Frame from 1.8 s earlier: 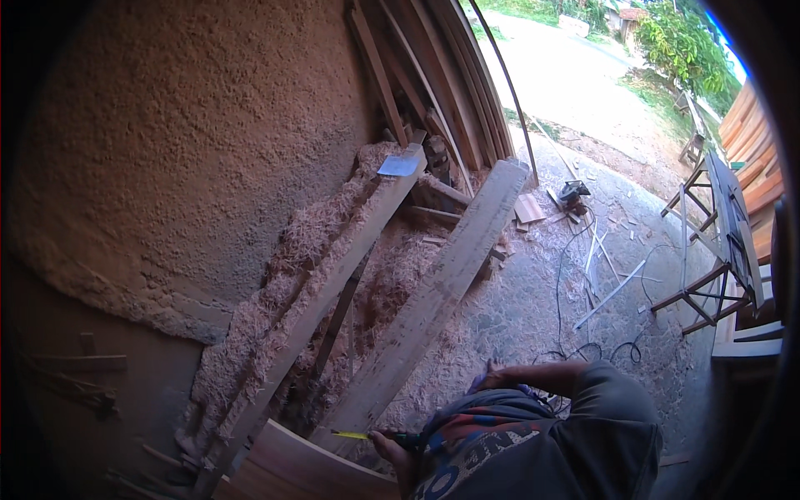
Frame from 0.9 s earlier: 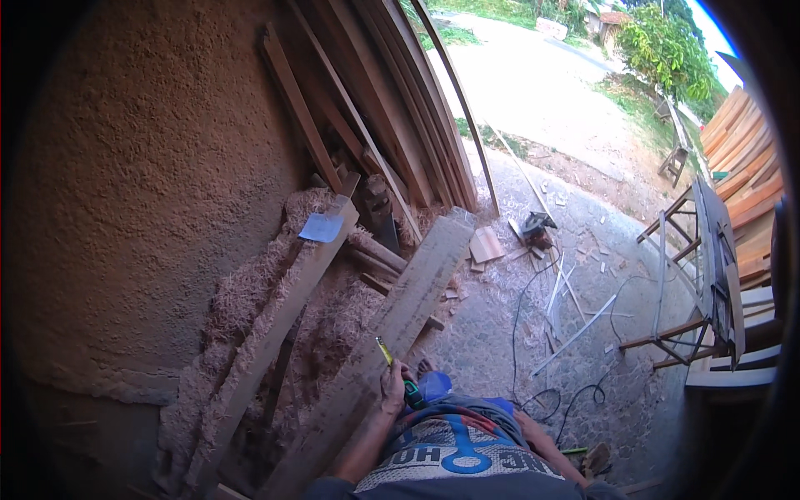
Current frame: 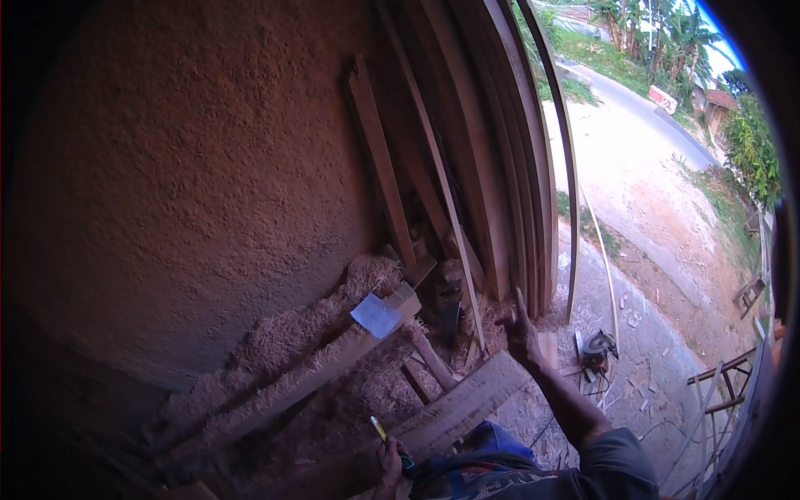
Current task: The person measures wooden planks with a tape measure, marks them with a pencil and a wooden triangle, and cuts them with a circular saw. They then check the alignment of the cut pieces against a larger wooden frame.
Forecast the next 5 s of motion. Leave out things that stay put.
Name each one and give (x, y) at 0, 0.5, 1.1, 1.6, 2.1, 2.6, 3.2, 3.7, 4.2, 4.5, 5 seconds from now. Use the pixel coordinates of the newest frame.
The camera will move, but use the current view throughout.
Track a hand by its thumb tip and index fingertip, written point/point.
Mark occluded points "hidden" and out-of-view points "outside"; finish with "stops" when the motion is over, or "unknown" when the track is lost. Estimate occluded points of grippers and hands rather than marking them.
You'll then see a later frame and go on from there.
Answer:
green tape measure with yellow blade: (405, 460) (408, 490) (415, 486) (382, 440) (335, 495) (383, 473) outside (393, 485) (417, 479) (424, 477) (481, 439)
long thin pale wooden strip: (439, 169) (445, 203) (427, 173) (260, 358) (290, 485) (343, 460) (410, 442) (424, 430) (449, 406) stops
small white pencil-like stick: (522, 372) (455, 214) (442, 209) hidden hidden hidden hidden (396, 465) (461, 419) (569, 334) (538, 464)
left hand: (388, 439)/(399, 446) (417, 480)/(425, 482) (409, 479)/(419, 483) (345, 422)/(342, 412) (293, 485)/(304, 484) (348, 460)/(360, 461) (323, 486)/(330, 491) (386, 452)/(390, 448) (417, 465)/(421, 467) (420, 461)/(421, 465) (495, 429)/(489, 436)
right hand: (508, 321)/(518, 295) (450, 217)/(444, 215) (438, 212)/(442, 207) (338, 379)/(311, 357) (354, 464)/(329, 458) (448, 422)/(422, 419) (379, 457)/(377, 447) (390, 478)/(394, 472) (450, 426)/(453, 432) (562, 333)/(561, 338) (534, 464)/(532, 462)

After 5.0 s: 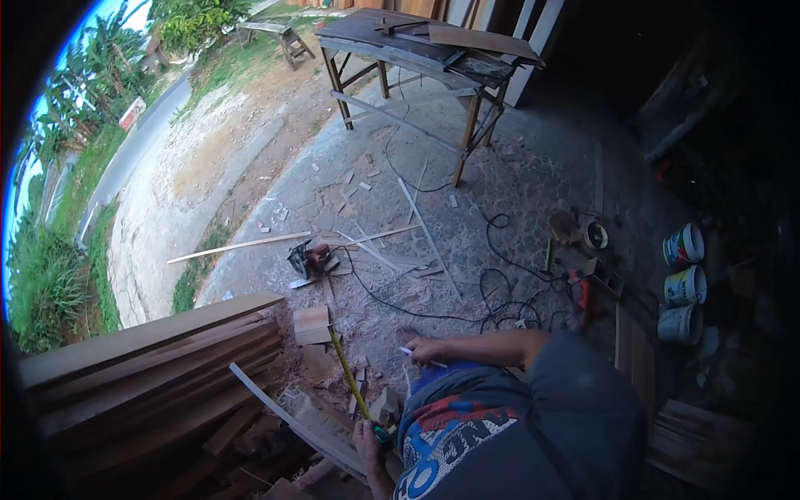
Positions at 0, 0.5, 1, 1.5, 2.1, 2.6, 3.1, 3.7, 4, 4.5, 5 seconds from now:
green tape measure with yellow blade: (379, 432) (414, 295) (511, 191) (561, 137) (563, 103) (526, 79) (500, 87) stops
small white pencil-like stick: (406, 351) (504, 295) (535, 212) (574, 142) (597, 107) (555, 91) (526, 98) stops
left hand: (366, 421)/(375, 424) (421, 278)/(422, 287) (520, 186)/(519, 195) (564, 130)/(564, 138) (566, 104)/(562, 108) (532, 77)/(528, 80) (504, 85)/(502, 88) stops
right hand: (406, 358)/(405, 358) (500, 289)/(495, 296) (533, 207)/(529, 216) (567, 136)/(563, 140) (592, 104)/(590, 106) (550, 89)/(551, 92) (520, 97)/(519, 99) stops

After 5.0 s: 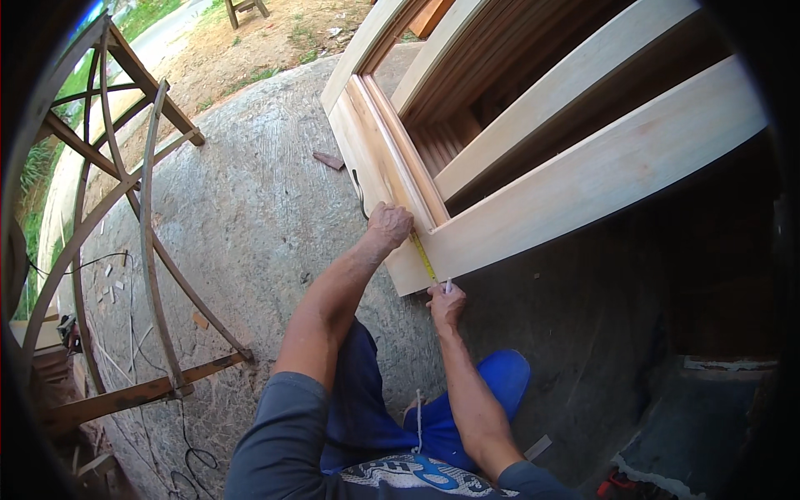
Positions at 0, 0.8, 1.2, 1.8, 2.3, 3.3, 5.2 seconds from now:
green tape measure with yellow blade: (405, 226) outside outside outside outside hidden hidden
small white pencil-like stick: (448, 286) outside hidden hidden hidden hidden hidden
left hand: (409, 230)/(401, 229) outside outside outside outside unknown
right hand: (434, 286)/(433, 291) outside unknown

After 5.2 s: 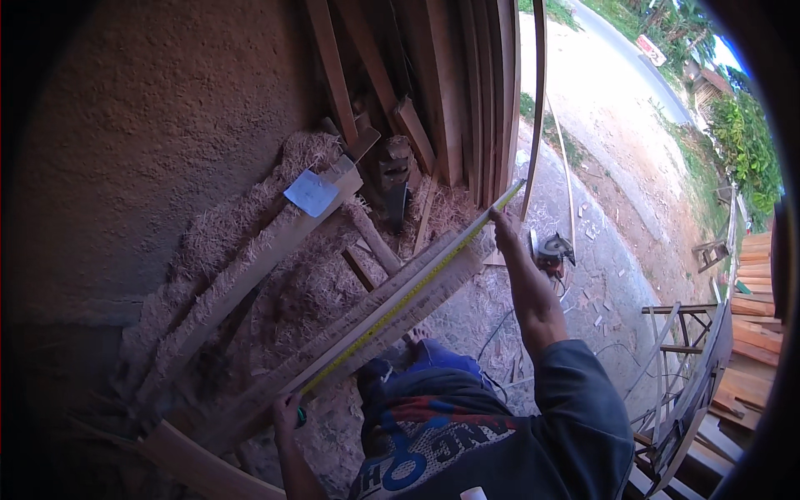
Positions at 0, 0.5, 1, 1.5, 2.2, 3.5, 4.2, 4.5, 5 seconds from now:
green tape measure with yellow blade: (299, 415) (297, 407) (299, 405) (305, 398) (308, 395) (304, 396) (290, 406) stops
small white pencil-like stick: hidden hidden hidden (350, 348) (331, 352) (337, 347) (468, 254) (493, 221) (499, 223)
left hand: (298, 396)/(295, 398) (300, 387)/(297, 386) (304, 382)/(301, 383) (306, 380)/(302, 381) (306, 377)/(303, 379) (305, 379)/(301, 381) (296, 385)/(291, 392) (293, 387)/(291, 393) (289, 393)/(288, 397)
right hand: (491, 207)/(494, 216) (491, 205)/(495, 216) (452, 243)/(453, 232) (332, 344)/(327, 342) (319, 363)/(319, 361) (320, 362)/(317, 363) (443, 241)/(442, 235) (479, 209)/(478, 204) (489, 212)/(487, 208)

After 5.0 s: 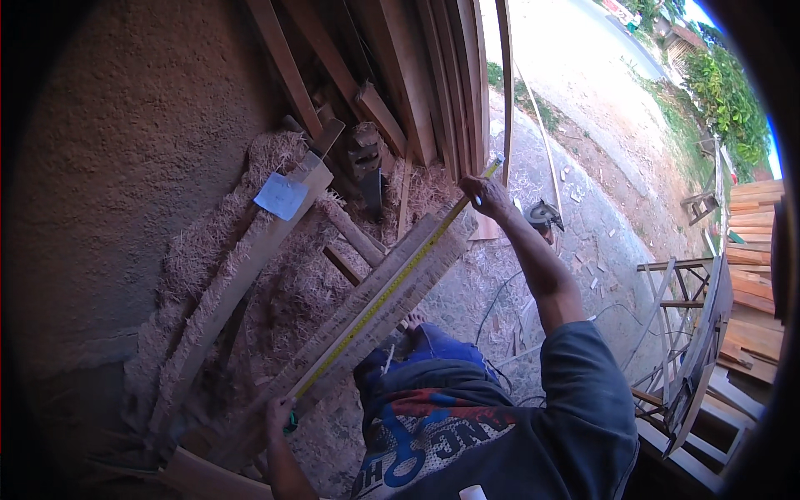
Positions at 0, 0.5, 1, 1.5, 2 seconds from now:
small white pencil-like stick: (479, 200) (490, 190) (495, 188) (509, 174) (511, 171)
right hand: (467, 190)/(464, 186) (484, 183)/(488, 167) (493, 179)/(494, 162) (496, 172)/(505, 156) (499, 157)/(502, 152)

